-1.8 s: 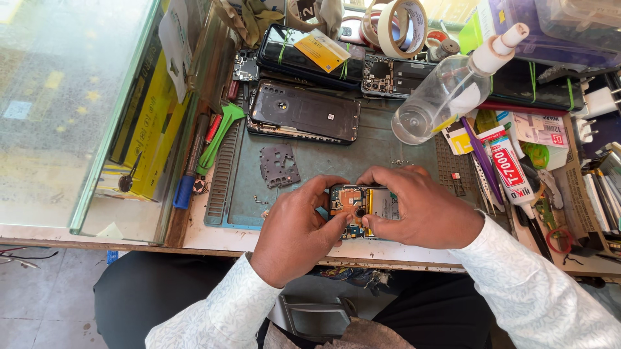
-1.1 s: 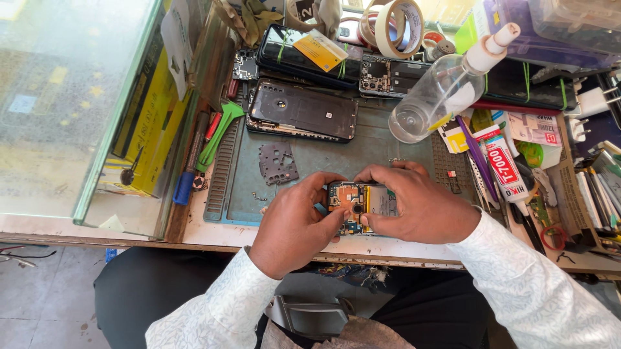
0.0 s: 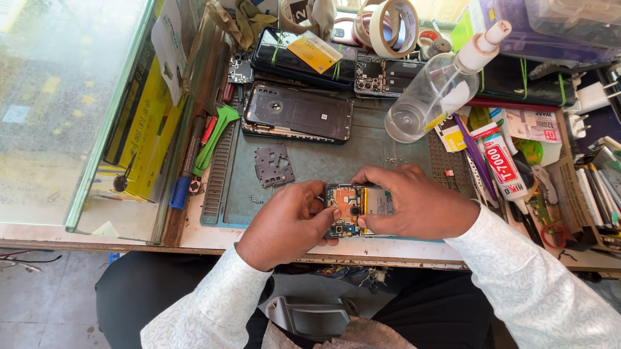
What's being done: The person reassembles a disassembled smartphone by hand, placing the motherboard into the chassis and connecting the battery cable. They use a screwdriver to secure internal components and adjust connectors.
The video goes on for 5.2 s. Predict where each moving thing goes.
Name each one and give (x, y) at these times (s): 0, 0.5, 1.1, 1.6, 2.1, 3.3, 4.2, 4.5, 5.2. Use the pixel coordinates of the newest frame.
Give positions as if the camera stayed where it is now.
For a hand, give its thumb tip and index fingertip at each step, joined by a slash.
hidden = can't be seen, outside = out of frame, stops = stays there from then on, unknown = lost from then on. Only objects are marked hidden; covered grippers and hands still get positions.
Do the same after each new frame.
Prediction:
opened smartphone chassis with battery and motherboard: (374, 208) (377, 211) (378, 211) (372, 203) (374, 208) (369, 191) (356, 185) (357, 184) (370, 190)
left hand: (338, 212)/(331, 213) (339, 214)/(330, 212) (339, 214)/(328, 212) (334, 201)/(337, 197) (335, 204)/(337, 197) (367, 218)/(365, 200) (370, 220)/(361, 187) (367, 220)/(363, 186) (372, 227)/(358, 206)
right hand: (364, 224)/(355, 183) (365, 198)/(357, 193) (365, 196)/(358, 194) (381, 208)/(377, 172) (373, 244)/(376, 189) (406, 225)/(415, 190) (389, 226)/(387, 212) (390, 223)/(386, 214) (387, 227)/(388, 221)

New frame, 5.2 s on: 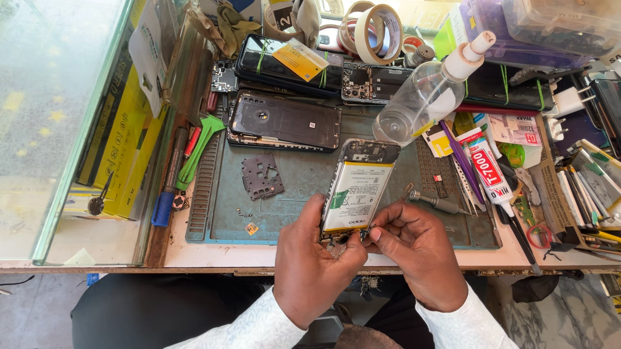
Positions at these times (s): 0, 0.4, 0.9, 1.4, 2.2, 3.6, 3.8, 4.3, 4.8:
left hand: (358, 236)/(343, 216) (359, 240)/(343, 223) (359, 242)/(345, 223) (360, 242)/(345, 223) (359, 241)/(344, 221) (359, 241)/(345, 222) (360, 241)/(345, 222) (359, 239)/(348, 214) (352, 234)/(347, 195)

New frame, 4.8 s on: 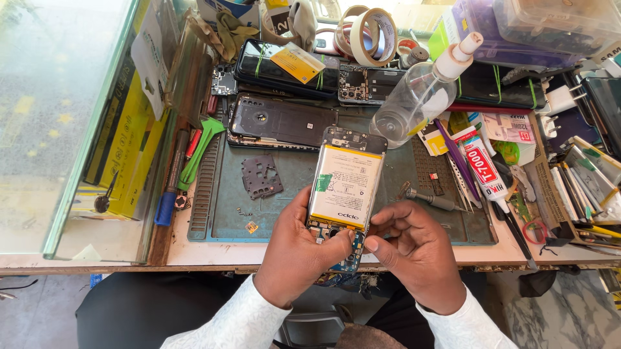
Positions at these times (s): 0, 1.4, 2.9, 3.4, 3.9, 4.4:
opened smartphone chassis with battery and motherboard: (345, 197) (359, 244) (358, 222) (359, 224) (360, 221) (357, 211)
left hand: (351, 233)/(345, 195) (356, 249)/(358, 224) (338, 228)/(345, 213) (343, 230)/(344, 213) (347, 217)/(348, 209) (336, 202)/(345, 200)
right hand: (374, 244)/(376, 221) (381, 249)/(376, 238) (376, 230)/(372, 214) (376, 231)/(372, 212) (376, 230)/(371, 208) (375, 222)/(369, 200)

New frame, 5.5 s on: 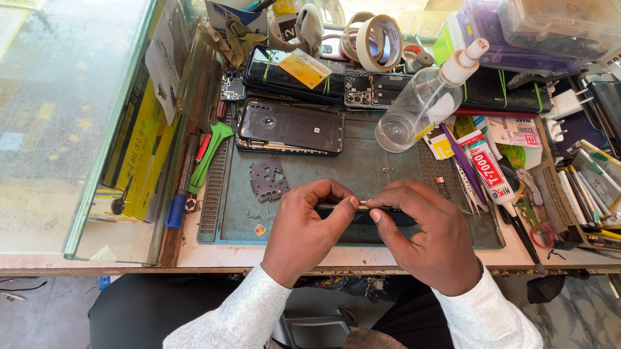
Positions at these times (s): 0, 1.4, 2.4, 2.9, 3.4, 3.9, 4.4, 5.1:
right hand: (374, 214)/(376, 201) (365, 209)/(368, 198) (366, 206)/(367, 199) (365, 202)/(365, 199) (365, 203)/(367, 197) (364, 202)/(364, 198) (365, 205)/(371, 199) (368, 206)/(367, 198)

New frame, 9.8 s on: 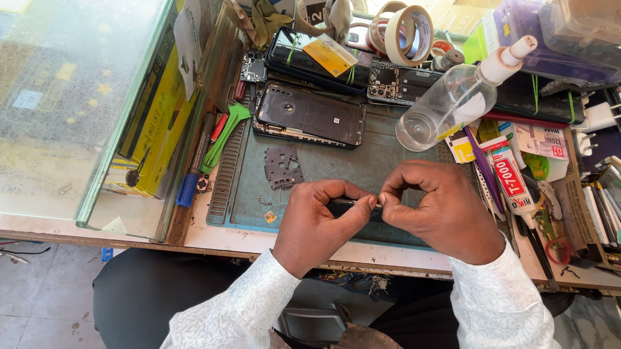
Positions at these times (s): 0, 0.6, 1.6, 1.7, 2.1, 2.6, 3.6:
opened smartphone chassis with battery and motherboard: (376, 211) (378, 212) (390, 211) (390, 210) (391, 210) (388, 210) (378, 215)
right hand: (387, 205)/(390, 200) (390, 202)/(397, 198) (452, 239)/(457, 231) (452, 239)/(459, 232) (502, 219)/(508, 213) (459, 213)/(465, 196) (394, 218)/(392, 205)

